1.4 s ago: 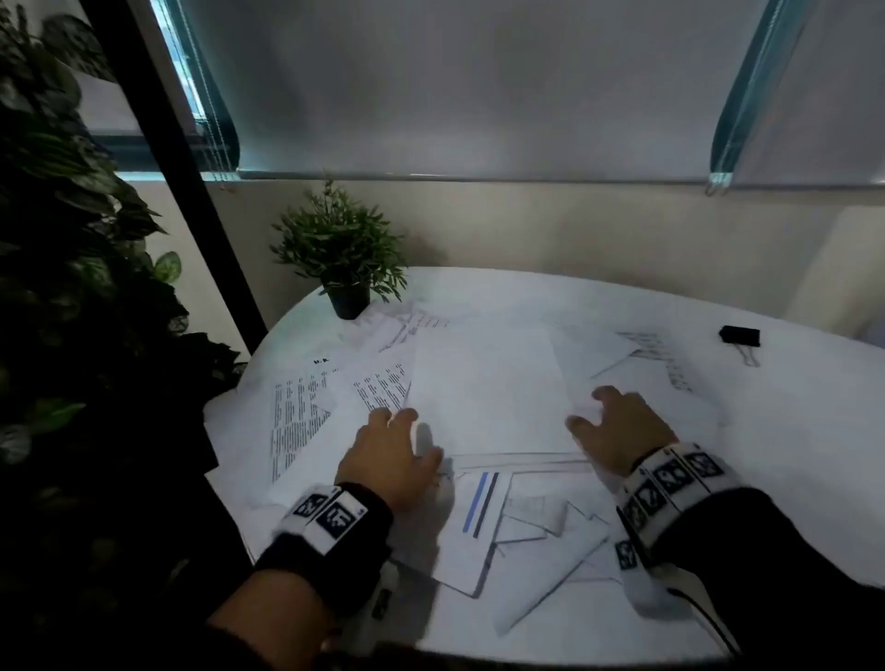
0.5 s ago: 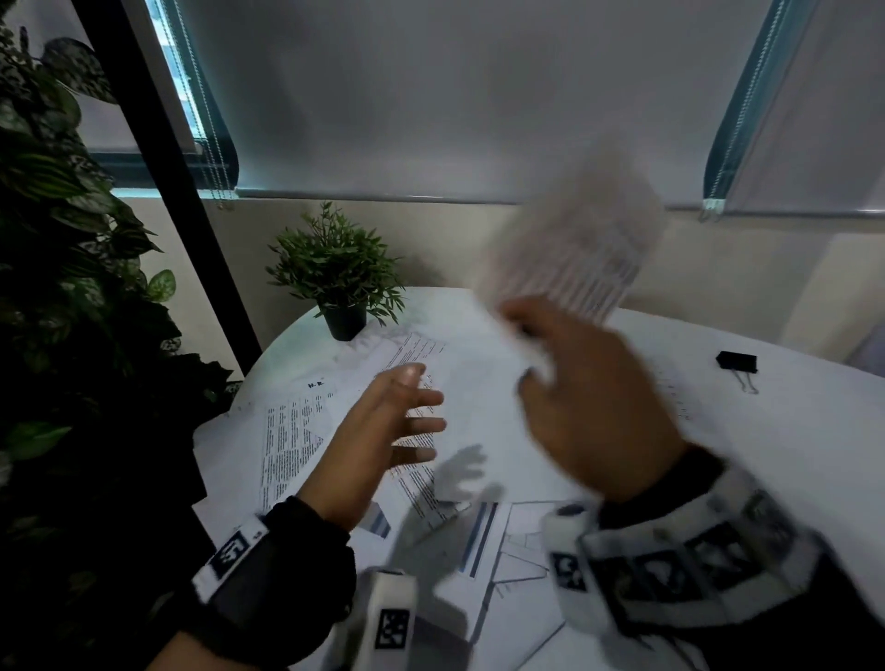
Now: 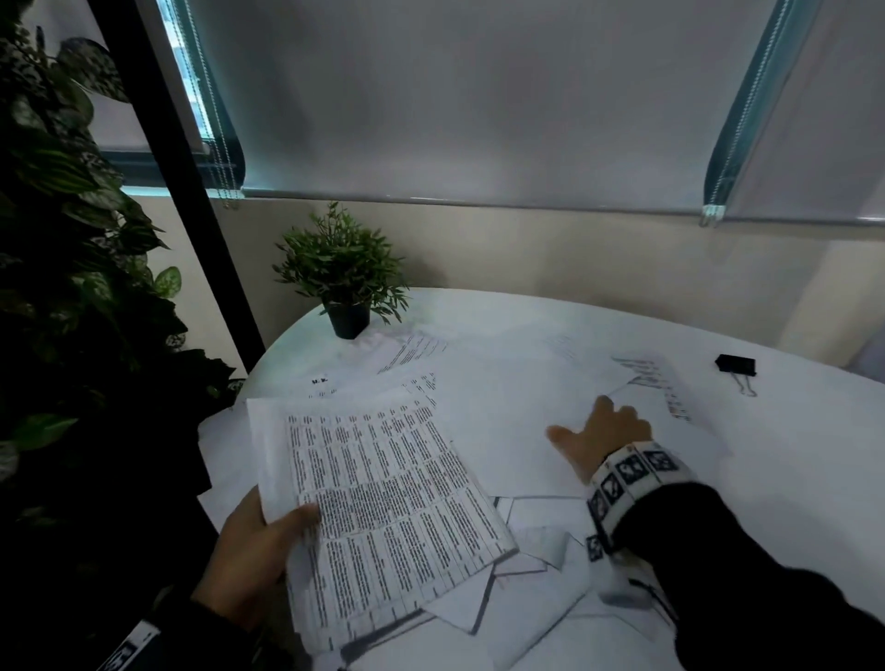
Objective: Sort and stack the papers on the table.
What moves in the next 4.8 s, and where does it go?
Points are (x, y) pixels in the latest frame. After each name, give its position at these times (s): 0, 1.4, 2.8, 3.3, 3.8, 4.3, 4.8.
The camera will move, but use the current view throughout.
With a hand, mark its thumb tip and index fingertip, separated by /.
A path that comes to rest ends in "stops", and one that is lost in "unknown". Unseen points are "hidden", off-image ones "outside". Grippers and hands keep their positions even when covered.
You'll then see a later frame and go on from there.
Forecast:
table sheet with blank back: (387, 512) (427, 534) hidden hidden hidden hidden hidden
printed table sheet: hidden hidden (455, 429) (455, 429) (455, 429) (450, 436) (273, 496)
sheet with blue stripes: (446, 537) (446, 537) (446, 537) (446, 537) (446, 537) (409, 548) hidden
left hand: (317, 502)/(309, 476) (324, 528)/(339, 507) unknown
right hand: (549, 430)/(599, 408) (513, 399)/(500, 391) unknown

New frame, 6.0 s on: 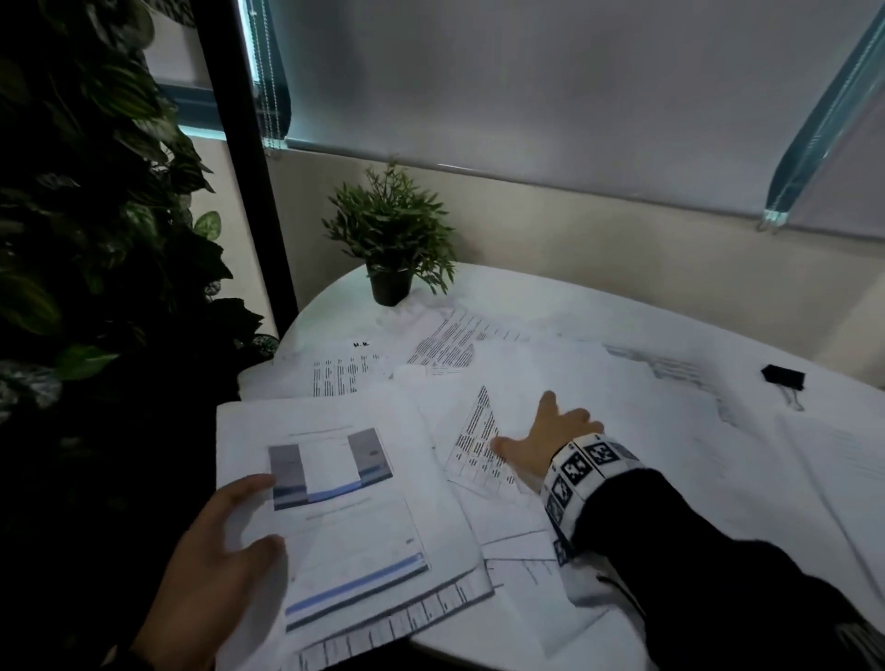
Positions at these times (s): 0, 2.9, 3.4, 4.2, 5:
typed letter sheet: hidden (629, 465) (561, 466) (359, 471) hidden

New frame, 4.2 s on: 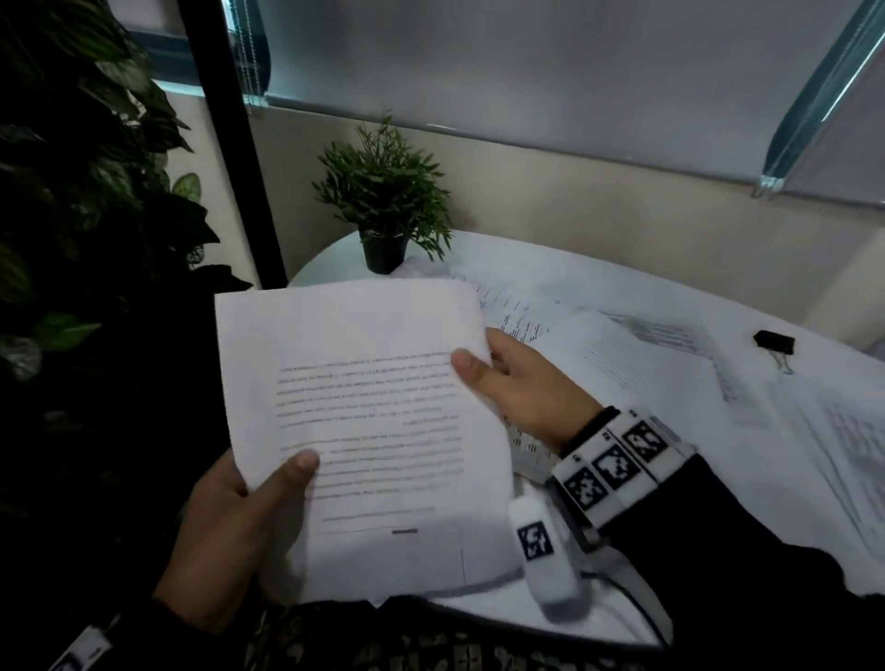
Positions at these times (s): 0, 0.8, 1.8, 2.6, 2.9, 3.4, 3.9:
sheet with dense gridded table: (536, 407) (536, 407) (676, 304) (384, 462) (387, 465) (382, 469) hidden
sheet with contents list: hidden (378, 452) (371, 469) hidden hidden hidden hidden
sheet with two dark blocks: hidden (546, 393) (546, 393) (546, 393) (572, 366) (579, 315) (421, 452)
left hand: (318, 453)/(312, 425) (320, 461)/(326, 447) (290, 502)/(318, 459) (292, 505)/(323, 452) (294, 497)/(324, 452) (305, 484)/(328, 450) (334, 471)/(337, 475)
right hand: (447, 356)/(450, 337) (346, 590)/(308, 531) (757, 309)/(754, 313) (583, 400)/(633, 362) (646, 362)/(653, 359) (673, 318)/(681, 349) (517, 388)/(520, 399)

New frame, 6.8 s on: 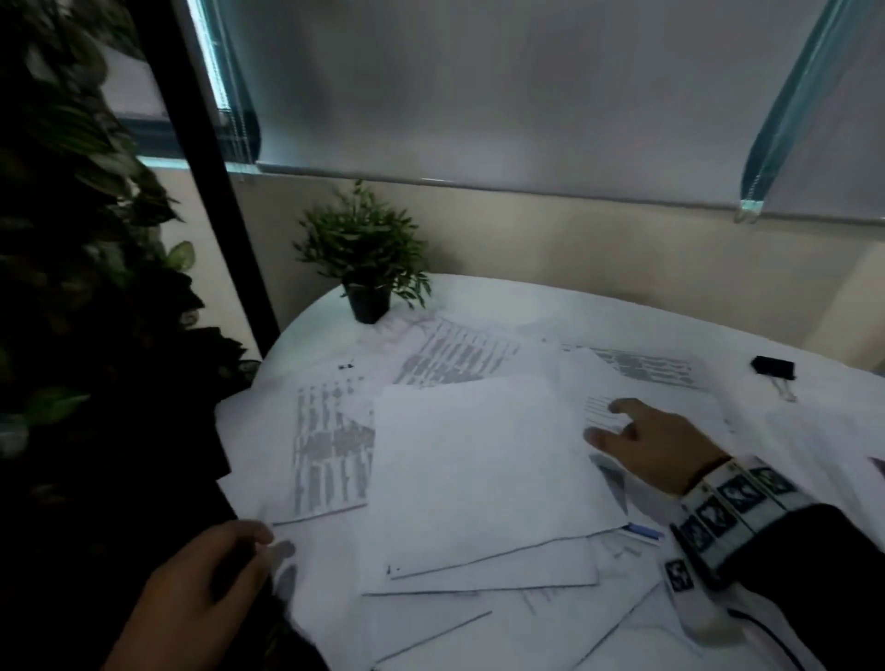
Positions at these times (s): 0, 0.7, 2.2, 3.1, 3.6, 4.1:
white sheet with blank back: (484, 470) (389, 342) hidden hidden hidden hidden
sheet with text and blue-grey figure: hidden hidden (356, 543) (326, 541) hidden hidden
printed form sheets: hidden (409, 514) (409, 514) (568, 380) (316, 517) (279, 468)

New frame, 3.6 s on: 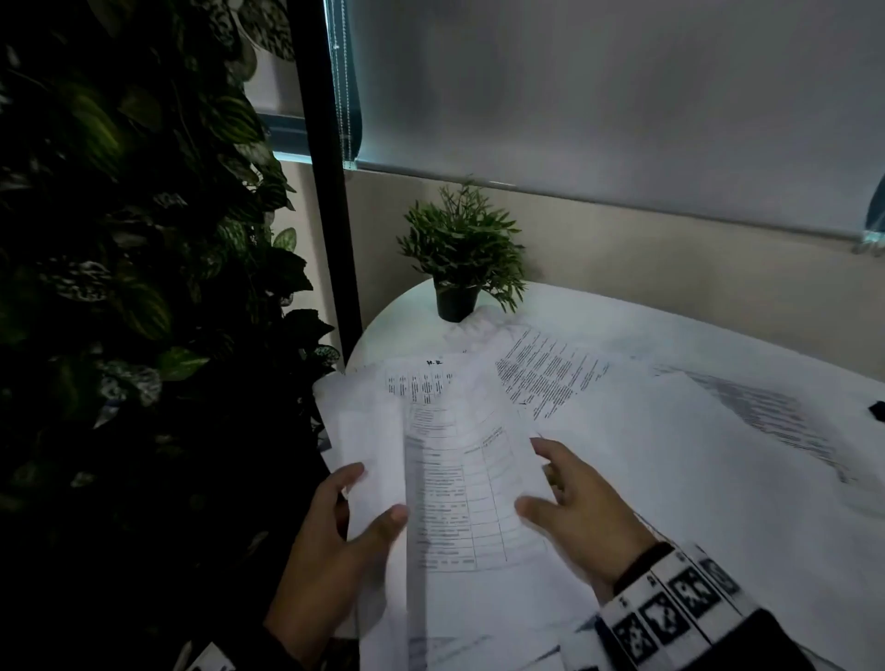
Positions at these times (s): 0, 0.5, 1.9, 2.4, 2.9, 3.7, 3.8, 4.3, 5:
printed form sheets: (467, 498) (472, 443) hidden outside stops
printed table sheet: hidden hidden hidden (452, 445) (452, 445) (442, 527) (447, 529) (454, 535) (532, 626)
table sheet with blank back: hidden hidden (716, 452) (716, 452) (716, 452) (716, 452) (716, 452) (703, 452) (470, 503)
left hand: (407, 497)/(375, 464) (372, 478)/(352, 421) unknown
right hand: (524, 502)/(512, 454) (524, 457)/(553, 404) unknown

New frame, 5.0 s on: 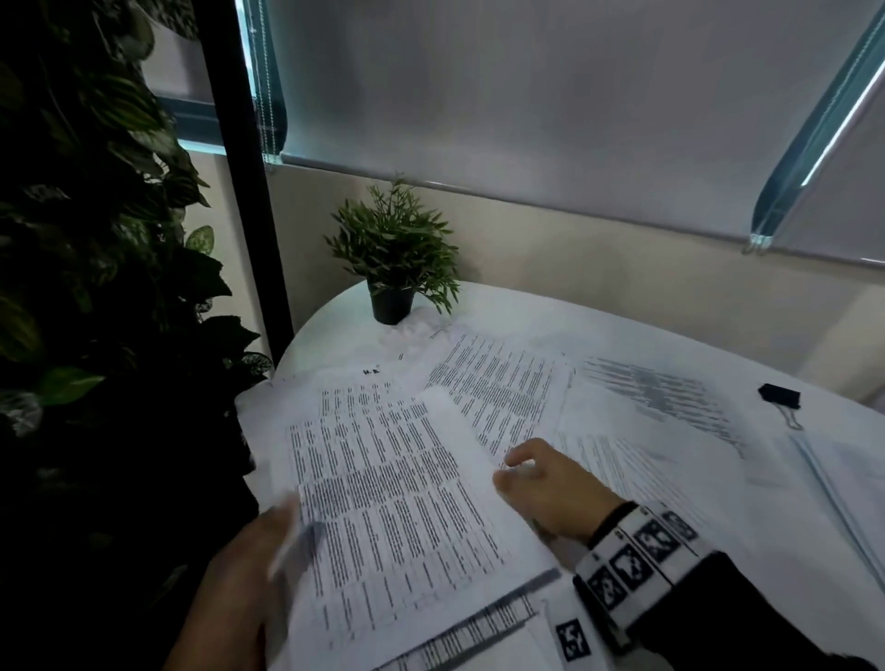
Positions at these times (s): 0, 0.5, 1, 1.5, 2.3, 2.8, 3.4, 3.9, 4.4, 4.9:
printed table sheet: (470, 634) (494, 636) hidden hidden hidden hidden hidden hidden hidden hidden
table sheet with blank back: (401, 519) (378, 528) (335, 606) hidden hidden hidden hidden hidden hidden hidden
printed table sheet: (501, 387) (489, 390) (412, 525) (365, 496) hidden hidden hidden hidden hidden hidden
table sheet marked H.R.: (359, 396) (359, 396) (359, 396) (408, 396) (377, 554) (393, 450) (747, 508) outside outside hidden
sheet with paragraphs of text: (615, 470) (615, 470) (615, 470) (615, 470) (615, 470) (615, 470) (615, 470) (615, 470) (593, 454) (567, 434)
left hand: (296, 483)/(314, 481) (299, 571)/(328, 503) (296, 481)/(326, 484) (322, 502)/(297, 478) (316, 528)/(265, 468) (314, 487)/(288, 443) unknown
right hand: (493, 467)/(504, 459) (521, 414)/(547, 382) (452, 530)/(436, 492) (464, 433)/(475, 441) (458, 483)/(469, 435) (475, 486)/(493, 442) unknown

